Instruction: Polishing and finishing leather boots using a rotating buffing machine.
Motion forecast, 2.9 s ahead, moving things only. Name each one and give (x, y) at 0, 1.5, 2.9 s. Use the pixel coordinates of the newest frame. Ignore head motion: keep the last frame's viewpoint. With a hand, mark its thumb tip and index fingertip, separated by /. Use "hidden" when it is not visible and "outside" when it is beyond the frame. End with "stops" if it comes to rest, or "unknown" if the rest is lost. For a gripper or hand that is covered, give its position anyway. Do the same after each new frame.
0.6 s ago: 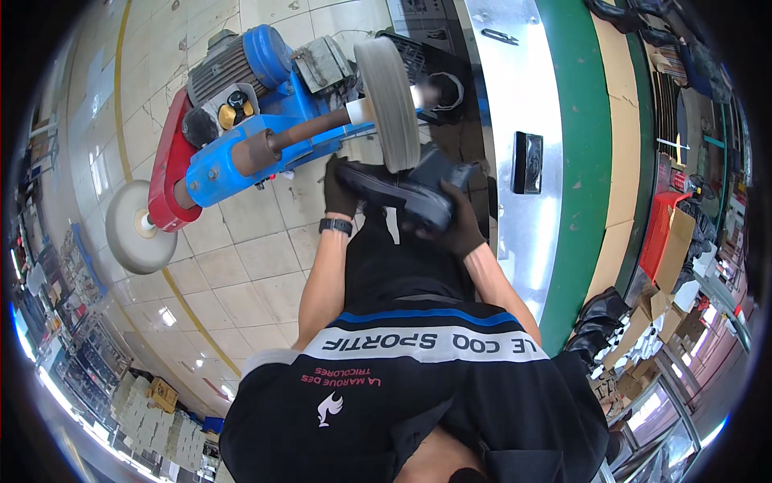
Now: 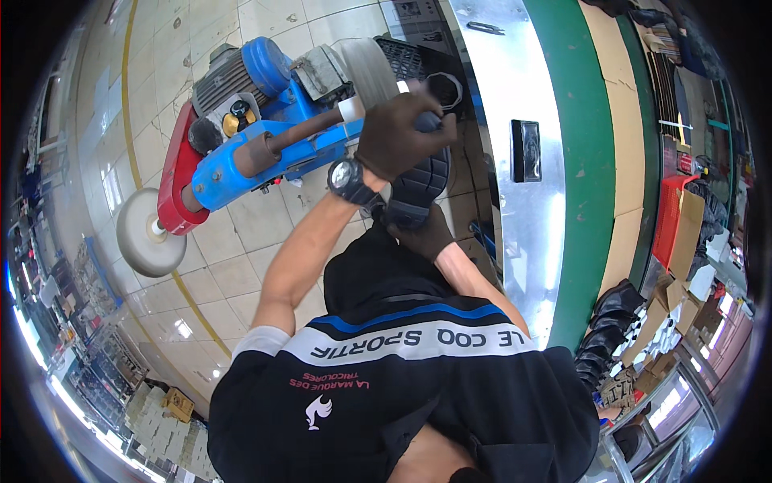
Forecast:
black leather boot: (416, 179) (399, 212) (442, 203)
left hand: (445, 118)/(435, 110) (352, 170)/(378, 167) (404, 187)/(415, 164)
right hand: (392, 226)/(398, 196) (411, 197)/(392, 202) (466, 248)/(472, 203)

